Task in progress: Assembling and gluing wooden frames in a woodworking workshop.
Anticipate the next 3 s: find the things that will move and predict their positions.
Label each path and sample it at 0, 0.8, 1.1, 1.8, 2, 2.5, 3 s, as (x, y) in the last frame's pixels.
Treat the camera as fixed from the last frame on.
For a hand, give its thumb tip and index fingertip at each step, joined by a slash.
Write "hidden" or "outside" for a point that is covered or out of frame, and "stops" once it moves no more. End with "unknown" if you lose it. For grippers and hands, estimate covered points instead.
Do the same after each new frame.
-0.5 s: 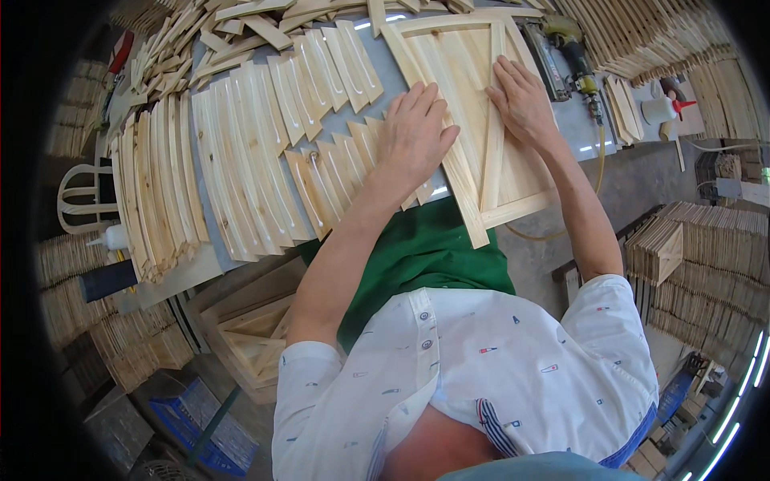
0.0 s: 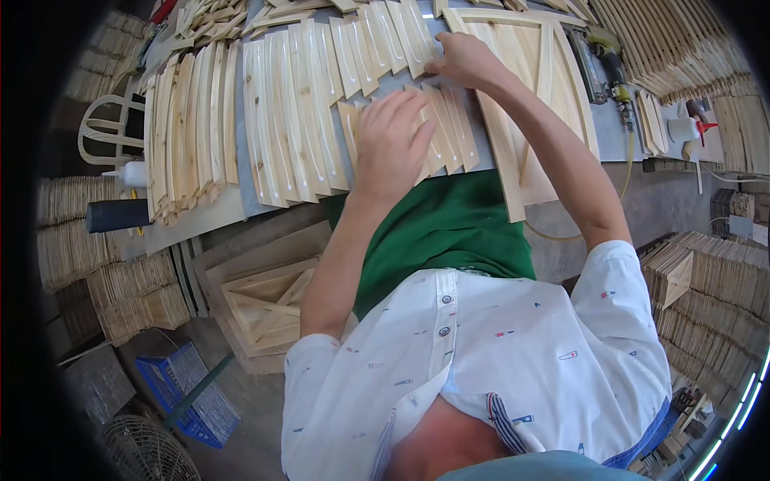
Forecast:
short angled wooden slat with glue: (420, 31) (420, 25) (419, 22) (501, 34) (534, 62) (511, 40) (492, 45)
left hand: (430, 124)/(422, 98) (413, 162)/(417, 127) (414, 110)/(410, 83) (488, 58)/(472, 49) (484, 71)/(482, 55) (483, 65)/(484, 48) (480, 72)/(477, 58)
right hand: (426, 67)/(438, 47) (438, 73)/(447, 64) (452, 59)/(462, 52) (501, 97)/(493, 72) (549, 99)/(551, 67) (527, 68)/(531, 59) (498, 65)/(501, 56)

